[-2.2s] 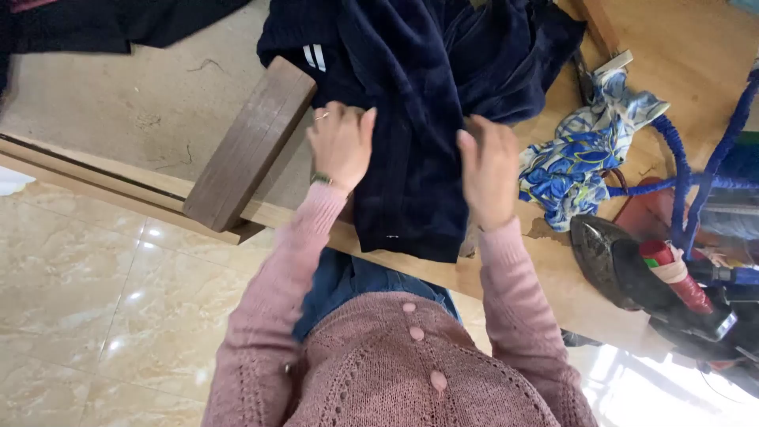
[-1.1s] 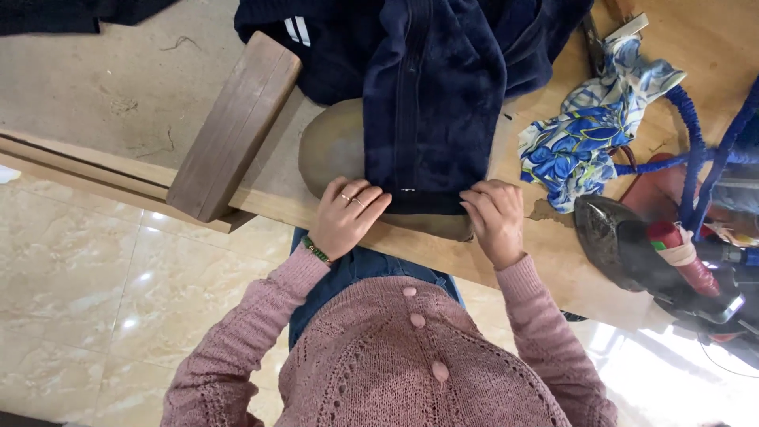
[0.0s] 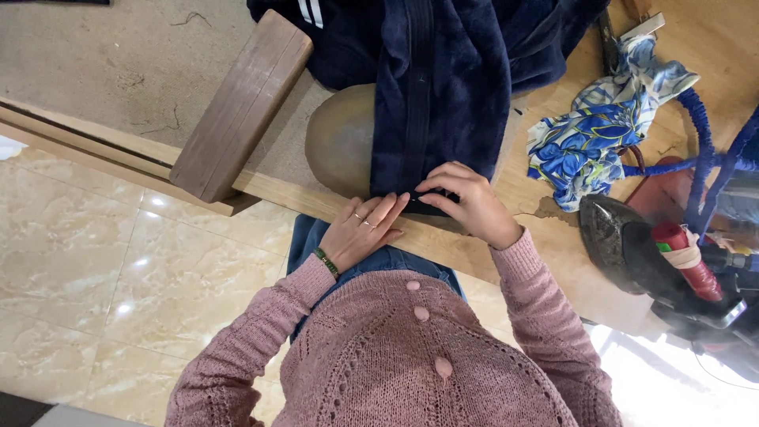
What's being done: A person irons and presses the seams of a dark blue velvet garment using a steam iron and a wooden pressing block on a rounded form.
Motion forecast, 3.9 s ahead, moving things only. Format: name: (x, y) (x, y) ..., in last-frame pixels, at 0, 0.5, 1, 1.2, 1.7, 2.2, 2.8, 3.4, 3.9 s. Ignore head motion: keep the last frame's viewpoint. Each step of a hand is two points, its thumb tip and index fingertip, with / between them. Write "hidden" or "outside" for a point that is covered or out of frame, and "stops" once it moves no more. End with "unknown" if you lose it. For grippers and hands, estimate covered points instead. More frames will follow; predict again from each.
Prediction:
left hand: (403, 229)/(408, 201) (399, 221)/(398, 199) (397, 219)/(398, 194) (398, 218)/(399, 191) (394, 219)/(393, 193) (405, 222)/(411, 193) (413, 200)/(419, 190) (426, 187)/(422, 193) (415, 190)/(424, 194)
right hand: (420, 195)/(420, 189) (410, 205)/(413, 189) (410, 201)/(414, 188) (408, 194)/(413, 187) (411, 189)/(414, 186) (446, 179)/(438, 169) (439, 202)/(440, 195) (446, 192)/(449, 190) (451, 192)/(441, 198)

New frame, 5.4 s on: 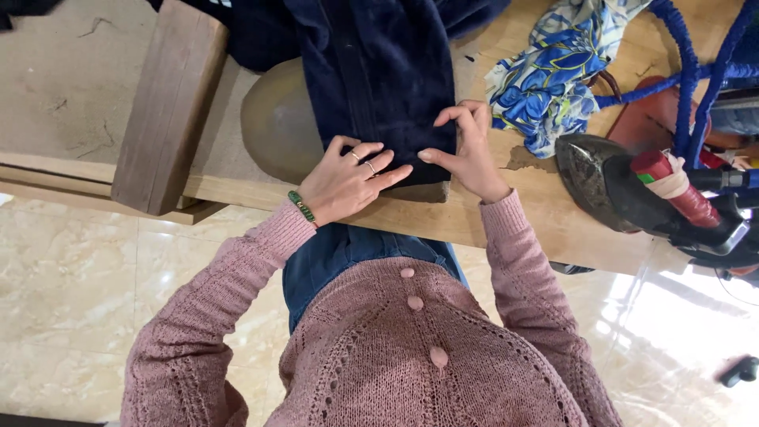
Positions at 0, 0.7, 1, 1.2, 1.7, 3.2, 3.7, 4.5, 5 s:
dark blue velvet garment: (377, 62) (381, 67) (376, 72) (376, 69) (379, 68) (377, 72) (376, 70) (377, 67) (380, 85)
steam iron with red handle: (646, 196) (646, 196) (656, 190) (649, 192) (514, 220) (489, 202) (479, 202) (467, 195) (466, 199)
left hand: (384, 181)/(411, 167) (388, 177)/(416, 165) (384, 179)/(414, 165) (380, 183)/(413, 164) (386, 176)/(411, 166) (376, 169)/(370, 165) (369, 159)/(366, 163) (348, 136)/(348, 119) (217, 122)/(145, 80)
right hand: (416, 152)/(439, 120) (521, 141)/(543, 115) (642, 176)/(657, 154) (628, 199)/(652, 161) (504, 232)/(529, 207) (479, 216)/(499, 188) (467, 221)/(488, 192) (454, 212)/(479, 187) (449, 216)/(486, 197)

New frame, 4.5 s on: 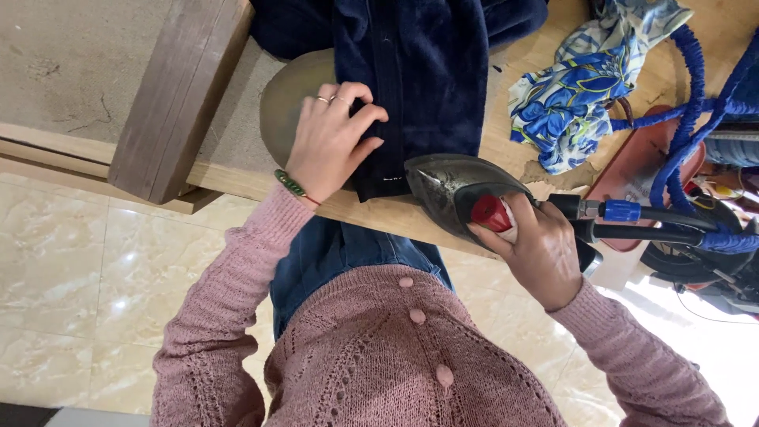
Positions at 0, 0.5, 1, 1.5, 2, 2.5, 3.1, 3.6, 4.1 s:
dark blue velvet garment: (410, 69) (410, 88) stops
steam iron with red handle: (492, 210) (489, 214) (476, 196) (491, 218) (516, 221) (536, 222) (614, 232) (647, 210) (653, 216)
wooden pressing block: (180, 94) (185, 82) (221, 105) (318, 208) (359, 223) (390, 219) (389, 210) (399, 219) (412, 173)
left hand: (375, 138)/(379, 122) (235, 109)/(164, 56) (266, 149)/(197, 91) (343, 223)/(342, 187) (382, 245)/(378, 215) (413, 236)/(421, 205) (410, 221)/(438, 187) (418, 241)/(455, 210) (436, 204)/(450, 150)
right hand: (476, 226)/(505, 203) (470, 228)/(510, 214) (454, 189)/(502, 179) (479, 215)/(521, 205) (507, 223)/(549, 205) (522, 226)/(560, 206) (624, 207)/(637, 208) (659, 182)/(674, 182) (557, 201)/(571, 173)

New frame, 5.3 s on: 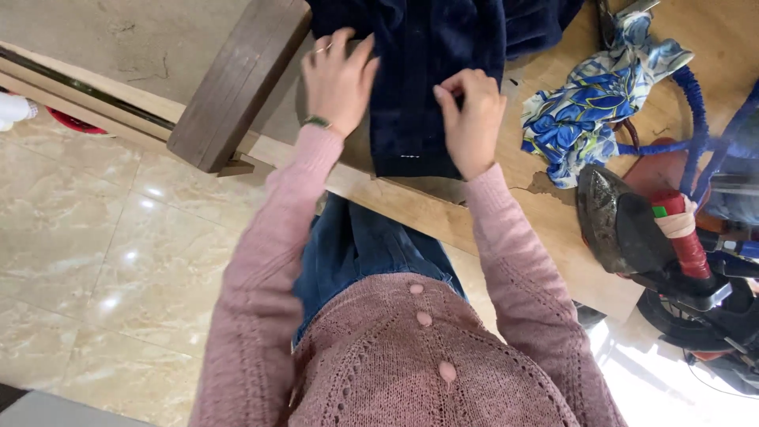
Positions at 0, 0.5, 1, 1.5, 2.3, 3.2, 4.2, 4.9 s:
dark blue velvet garment: (433, 59) (449, 62) (444, 54) (448, 52) (449, 57) (450, 59) (452, 46) (447, 42)
left hand: (374, 59)/(369, 37) (405, 43)/(410, 42) (402, 25)/(403, 4) (397, 35)/(402, 18) (435, 152)/(433, 152) (415, 134)/(423, 122) (425, 137)/(433, 126) (440, 173)/(448, 140)
right hand: (439, 88)/(446, 96) (498, 92)/(504, 85) (485, 45)/(494, 63) (512, 82)/(520, 49) (445, 162)/(450, 146) (442, 149)/(445, 137) (448, 143)/(449, 129) (464, 120)/(456, 107)

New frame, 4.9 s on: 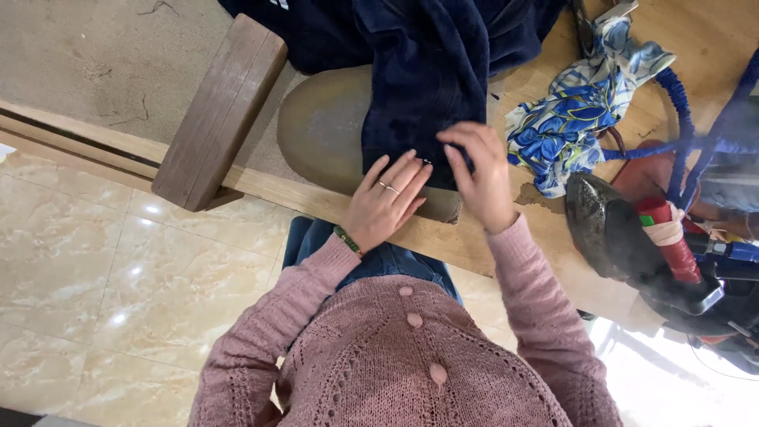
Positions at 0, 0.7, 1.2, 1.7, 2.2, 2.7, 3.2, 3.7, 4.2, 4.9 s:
steam iron with red handle: (648, 241) (648, 241) (648, 241) (648, 241) (648, 241) (649, 238) (597, 263) (502, 226) (498, 213) (490, 209)
left hand: (428, 198)/(434, 166) (421, 194)/(420, 156) (427, 187)/(420, 150) (427, 196)/(429, 153) (429, 188)/(431, 152) (431, 186)/(427, 153) (426, 188)/(424, 155) (422, 181)/(426, 153) (399, 151)/(405, 140) (403, 146)/(403, 139)
right hand: (449, 147)/(440, 135) (427, 155)/(430, 148) (425, 145)/(435, 140) (426, 144)/(461, 127) (442, 193)/(451, 154) (649, 201)/(716, 184) (598, 251)/(620, 238) (490, 224)/(516, 205) (488, 219)/(509, 195) (481, 219)/(499, 188)

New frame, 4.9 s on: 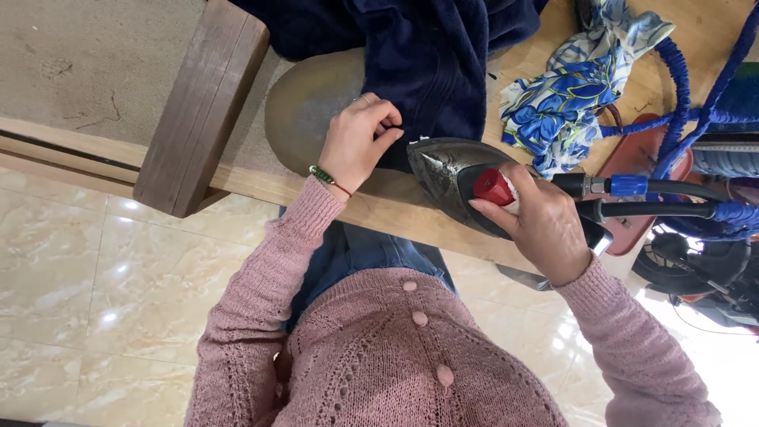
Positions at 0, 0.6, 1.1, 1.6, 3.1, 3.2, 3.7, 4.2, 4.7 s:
steam iron with red handle: (493, 196) (486, 195) (482, 193) (480, 182) (476, 173) (471, 174) (454, 166) (465, 172) (458, 171)
left hand: (398, 134)/(398, 126) (384, 121)/(376, 116) (377, 131)/(369, 125) (368, 129)/(369, 123) (358, 120)/(341, 109) (357, 120)/(341, 109) (355, 120)/(341, 109) (270, 95)/(261, 82) (244, 122)/(169, 89)
right hand: (484, 207)/(501, 174) (478, 201)/(500, 171) (478, 196)/(502, 166) (471, 184)/(498, 157) (465, 174)/(496, 142) (459, 173)/(491, 139) (434, 174)/(475, 138) (451, 169)/(483, 139) (443, 166)/(478, 140)

